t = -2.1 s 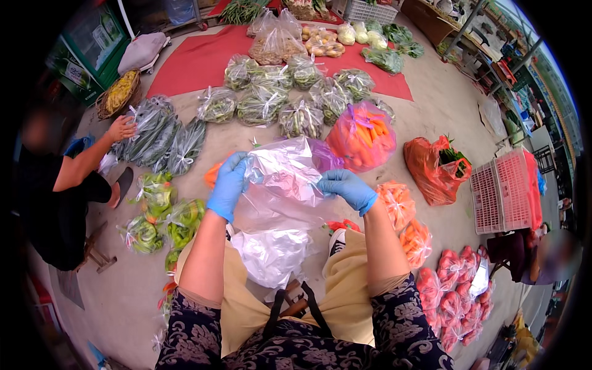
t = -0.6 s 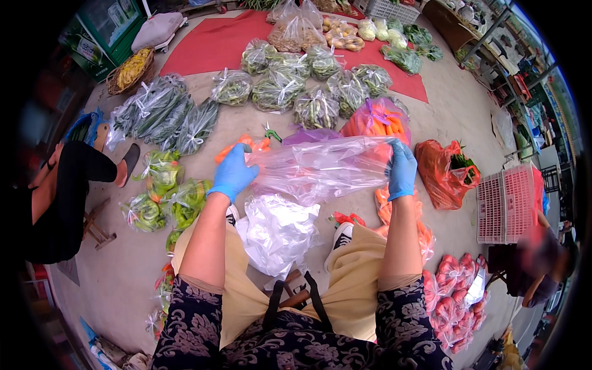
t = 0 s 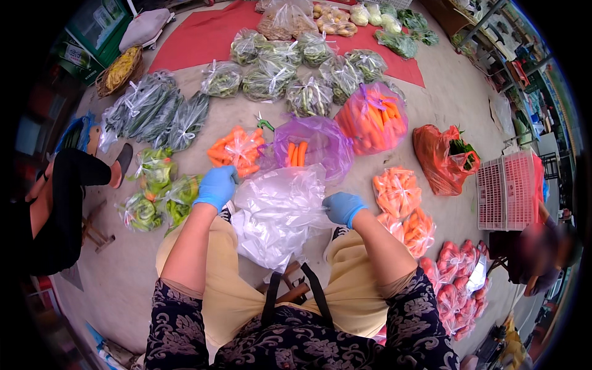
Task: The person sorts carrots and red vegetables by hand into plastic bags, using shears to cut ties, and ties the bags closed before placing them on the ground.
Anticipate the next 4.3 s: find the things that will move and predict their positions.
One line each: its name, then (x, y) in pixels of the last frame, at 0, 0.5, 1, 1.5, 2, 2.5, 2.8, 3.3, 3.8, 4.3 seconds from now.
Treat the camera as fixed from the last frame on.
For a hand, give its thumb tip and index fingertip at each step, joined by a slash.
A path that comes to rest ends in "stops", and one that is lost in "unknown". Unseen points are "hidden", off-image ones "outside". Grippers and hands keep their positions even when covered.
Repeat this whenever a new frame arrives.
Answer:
clear plastic bag: (279, 196) (280, 199) (283, 189) (281, 191) (285, 190) (288, 183) (285, 187) (275, 187) (274, 186) (279, 180)
open purple plastic bag: (313, 150) (313, 150) (313, 150) (313, 150) (313, 150) (313, 150) (313, 150) (315, 146) (310, 106) (297, 137)
bunch of three carrots: (297, 154) (297, 154) (300, 151) (300, 154) (313, 151) (281, 190) (284, 192) (277, 182) (276, 182) (280, 177)
left hand: (231, 178)/(232, 177) (267, 187)/(270, 175) (265, 191)/(263, 190) (262, 188)/(261, 189) (263, 183)/(263, 187) (267, 184)/(266, 187) (275, 191)/(274, 196) (244, 173)/(244, 176) (248, 174)/(243, 171) (260, 177)/(260, 154)
right hand: (326, 209)/(325, 205) (292, 200)/(292, 205) (292, 160)/(314, 154) (296, 162)/(315, 147) (307, 148)/(310, 152) (277, 188)/(275, 195) (284, 192)/(285, 194) (333, 168)/(333, 163) (330, 124)/(329, 116) (347, 204)/(359, 209)

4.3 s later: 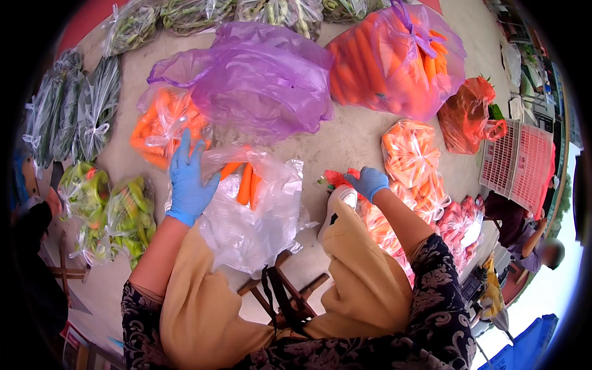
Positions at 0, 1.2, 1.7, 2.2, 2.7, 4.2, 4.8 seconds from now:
clear plastic bag: (245, 178) (241, 173) (244, 176) (212, 175) (219, 173) (222, 178) (217, 182)
large purple bag of carrots: (396, 60) (406, 56) (404, 89) (388, 158) stops
bunch of three carrots: (245, 180) (248, 179) (244, 176) (230, 167) (222, 158) (233, 192) (226, 189)
green-handled shears: (211, 65) (211, 65) (211, 65) (211, 65) (211, 65) (210, 66) (497, 108)
crumpled red plastic bag: (340, 179) (259, 96) stops
left hand: (213, 175)/(202, 141) (185, 93)/(182, 88) (221, 165)/(219, 138) (157, 181)/(157, 178) (197, 206)/(190, 205) (186, 203)/(192, 204) (173, 159)/(175, 151)
right hand: (348, 178)/(363, 181) (408, 92)/(431, 82) (406, 150)/(415, 155) (368, 242)/(377, 237) (240, 180)/(241, 161) (220, 74)/(230, 66) (437, 197)/(429, 174)

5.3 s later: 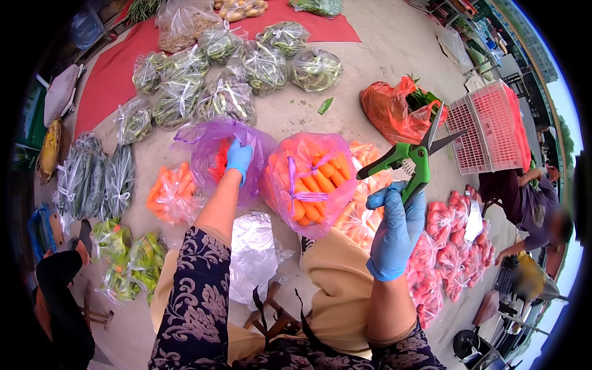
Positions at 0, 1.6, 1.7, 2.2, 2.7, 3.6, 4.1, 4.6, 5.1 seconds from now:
open purple plastic bag: (229, 159) (297, 102) stops
green-handled shears: (413, 155) (439, 158) (424, 170) (424, 202) (347, 198) (339, 165) (399, 168) (350, 193) (333, 161)
crumpled red plastic bag: (222, 159) (289, 105) stops
left hand: (251, 144)/(245, 135) (271, 223)/(253, 208) (275, 236)/(260, 219) (310, 225)/(307, 201) (320, 159)/(317, 134) (311, 141)/(316, 134) (305, 143)/(312, 139) (313, 142)/(316, 127) (325, 137)/(323, 133)
right hand: (393, 194)/(394, 186) (425, 209)/(431, 192) (417, 210)/(421, 193) (423, 244)/(422, 206) (348, 207)/(339, 204) (338, 170)/(327, 172) (396, 182)/(386, 172) (352, 200)/(339, 195) (334, 157)/(329, 159)

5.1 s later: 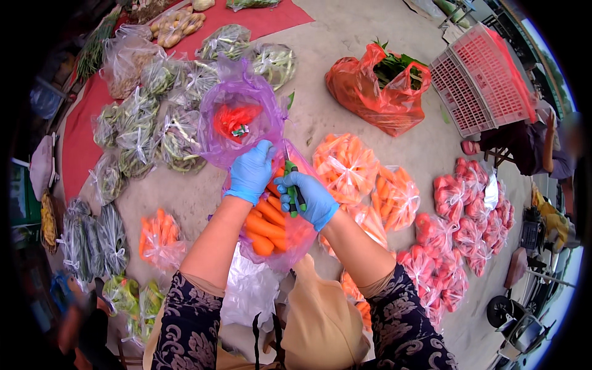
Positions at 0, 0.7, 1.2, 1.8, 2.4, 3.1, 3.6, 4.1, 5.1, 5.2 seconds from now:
clear plastic bag: (198, 272) (198, 272) (198, 272) (198, 272) (198, 272) (198, 272) (198, 272) (188, 267) (268, 244) (267, 243)
large purple bag of carrots: (273, 213) (285, 199) (289, 202) (281, 201) (263, 180) (258, 177) stops
bunch of three carrots: (209, 275) (209, 275) (209, 275) (209, 275) (209, 275) (209, 275) (209, 275) (205, 282) (266, 240) (262, 239)
green-handled shears: (291, 178) (375, 197) (377, 264) (339, 167) (316, 206) (338, 245) (248, 247) (249, 253) (250, 265) (250, 265)
left hand: (273, 153)/(270, 148) (236, 141)/(232, 143) (257, 180)/(229, 156) (261, 231)/(246, 223) (235, 176)/(231, 161) (252, 247)/(233, 228) (199, 279)/(183, 283) (200, 273)/(198, 271) (241, 266)/(240, 262) (248, 262)/(247, 257)
right hand: (287, 176)/(283, 180) (378, 190)/(375, 191) (377, 274)/(378, 265) (326, 176)/(334, 164) (305, 201)/(309, 195) (324, 251)/(325, 237) (244, 260)/(257, 246) (193, 267)/(177, 242) (311, 247)/(304, 238) (293, 255)/(282, 243)

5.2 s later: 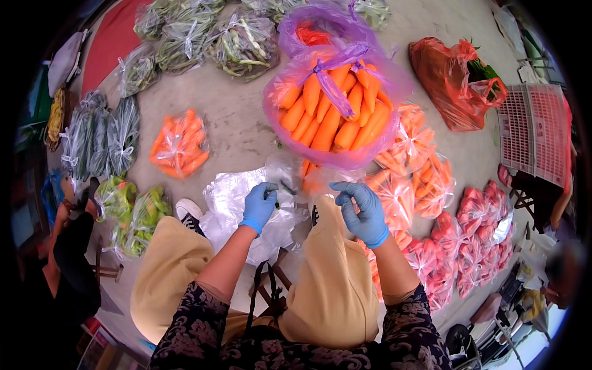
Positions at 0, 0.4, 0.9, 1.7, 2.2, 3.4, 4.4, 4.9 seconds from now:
clear plastic bag: (314, 179) (301, 179) (314, 178) (272, 245) (281, 259) (305, 242) (251, 299) (251, 223)
bunch of three carrots: (310, 173) (304, 179) (315, 177) (238, 244) (235, 242) (255, 218) (218, 277) (241, 216)
slender carrot: hidden hidden hidden hidden hidden (383, 103) (260, 193) (259, 207)
left hand: (276, 193)/(276, 187) (271, 181)/(263, 176) (290, 180)/(266, 165) (198, 240)/(216, 206) (221, 228)/(231, 219) (243, 194)/(258, 186) (196, 244)/(213, 249) (200, 210)/(222, 199)
right hand: (343, 201)/(338, 185) (321, 191)/(321, 186) (324, 210)/(331, 210) (347, 233)/(348, 224) (351, 121)/(373, 83) (389, 119)/(379, 89) (270, 224)/(261, 211) (303, 206)/(308, 200)

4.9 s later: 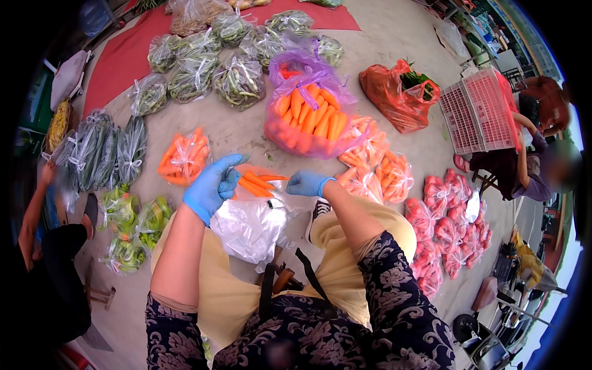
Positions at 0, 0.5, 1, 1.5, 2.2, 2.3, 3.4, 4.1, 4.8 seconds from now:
clear plastic bag: (264, 187) (272, 176) (284, 179) (278, 180) (265, 185) (269, 184) (268, 168) (282, 177) (270, 199)
bunch of three carrots: (254, 186) (265, 169) (279, 170) (275, 172) (255, 176) (259, 174) (264, 172) (272, 177) hidden
slender carrot: (268, 178) (270, 165) (286, 168) (281, 171) (271, 175) (274, 172) hidden hidden hidden
pair of carrots: hidden (334, 119) (334, 123) (329, 121) (341, 143) (319, 169) (267, 160) (282, 168) hidden
handful of carrots: hidden hidden hidden hidden hidden hidden (333, 121) (333, 124) (265, 179)
left hand: (239, 159)/(250, 158) (259, 150)/(262, 155) (267, 154)/(273, 156) (261, 153)/(267, 157) (245, 148)/(245, 155) (248, 148)/(251, 150) (251, 152)/(260, 152) (260, 152)/(269, 154) (256, 158)/(274, 160)
right hand: (296, 186)/(298, 185) (321, 123)/(338, 129) (320, 125)/(338, 129) (312, 142)/(340, 120) (347, 142)/(333, 136) (327, 168)/(307, 165) (324, 128)/(335, 132) (317, 129)/(330, 122) (257, 188)/(263, 176)

